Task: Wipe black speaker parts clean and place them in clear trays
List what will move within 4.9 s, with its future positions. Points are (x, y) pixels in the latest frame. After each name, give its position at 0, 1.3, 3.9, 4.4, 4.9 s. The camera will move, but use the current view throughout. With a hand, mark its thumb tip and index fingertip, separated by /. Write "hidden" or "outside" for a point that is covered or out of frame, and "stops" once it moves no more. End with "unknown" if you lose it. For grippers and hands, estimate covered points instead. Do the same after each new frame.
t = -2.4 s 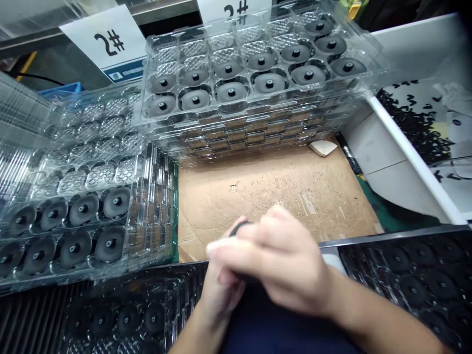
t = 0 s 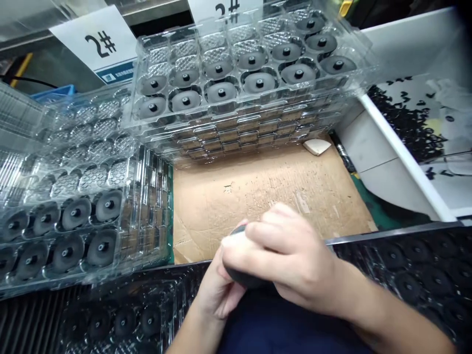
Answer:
black oval speaker part: (242, 258) (234, 246) (233, 237) (233, 248) (231, 256)
white wedge sponge: hidden (245, 259) (210, 252) (241, 238) (231, 272)
left hand: (246, 258)/(249, 226) (223, 272)/(226, 222) (232, 253)/(227, 217) (232, 262)/(226, 219) (236, 268)/(232, 224)
right hand: (255, 247)/(232, 251) (263, 279)/(241, 257) (239, 267)/(213, 255) (258, 257)/(236, 236) (244, 277)/(221, 273)

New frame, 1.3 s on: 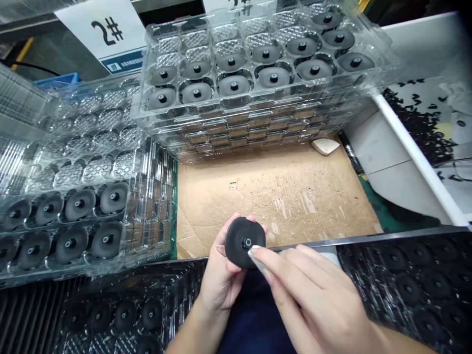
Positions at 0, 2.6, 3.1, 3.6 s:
black oval speaker part: (246, 243) (243, 234) (244, 245) (240, 253)
white wedge sponge: (255, 257) (223, 247) (256, 235) (243, 269)
left hand: (235, 268)/(235, 219) (244, 250)/(236, 214) (245, 258)/(236, 216) (247, 265)/(240, 222)
right hand: (276, 277)/(254, 254) (255, 263)/(228, 251) (276, 254)/(253, 232) (259, 274)/(234, 269)

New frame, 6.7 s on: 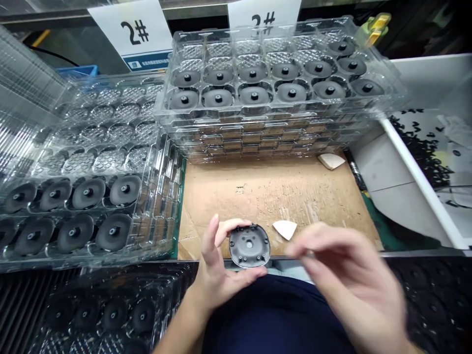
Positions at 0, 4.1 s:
right hand: (307, 275)/(299, 259) (298, 246)/(272, 187)

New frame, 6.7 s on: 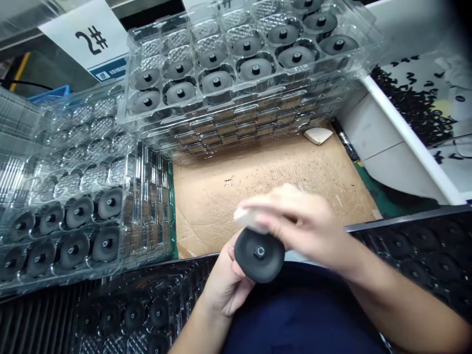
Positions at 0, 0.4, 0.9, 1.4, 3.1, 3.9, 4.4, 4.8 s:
black oval speaker part: (259, 253) (241, 243) (240, 249) (239, 257) (231, 247) (227, 237) (231, 240) (234, 243)
white wedge sponge: (251, 219) (270, 222) (264, 215) (255, 203) (257, 208) (229, 251) (234, 233) (231, 231)
left hand: (253, 256)/(258, 226) (219, 252)/(243, 218) (230, 257)/(235, 222) (215, 280)/(238, 227) (208, 270)/(226, 217) (229, 252)/(225, 216) unknown
right hand: (261, 220)/(243, 219) (272, 222)/(261, 216) (231, 244)/(214, 233) (261, 207)/(242, 207) (263, 214)/(244, 214) (227, 253)/(210, 248) (253, 228)/(231, 235) (273, 237)/(265, 238)

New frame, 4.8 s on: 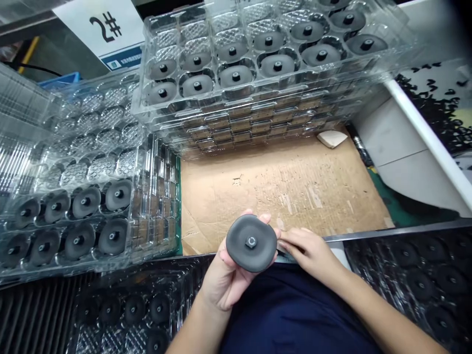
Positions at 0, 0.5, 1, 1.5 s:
white wedge sponge: (253, 230) (250, 227) (246, 224) (284, 210)
left hand: (229, 254)/(246, 214) (249, 253)/(252, 223) (248, 248)/(250, 218) (228, 249)/(245, 218)
right hand: (283, 239)/(273, 239) (268, 232)/(245, 228) (264, 230)/(240, 226) (283, 216)/(269, 205)

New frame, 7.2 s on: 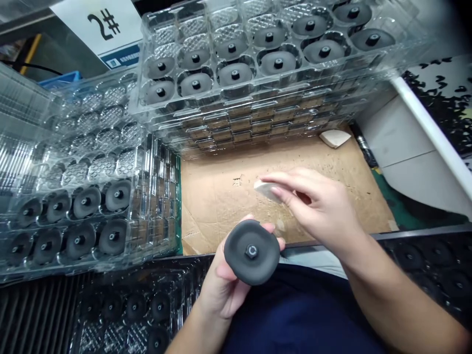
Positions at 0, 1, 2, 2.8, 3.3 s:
black oval speaker part: (251, 252) (251, 251) (244, 242) (245, 254) (247, 243)
white wedge sponge: (267, 189) hidden (230, 266) (289, 240) (236, 254)
left hand: (224, 267)/(251, 218) (233, 258)/(249, 224) (244, 268)/(249, 220) (220, 262)/(243, 224) (237, 260)/(245, 220)
right hand: (274, 199)/(257, 196) (258, 227)/(233, 233) (256, 279)/(227, 274) (290, 239)/(280, 232) (269, 251)/(239, 251)

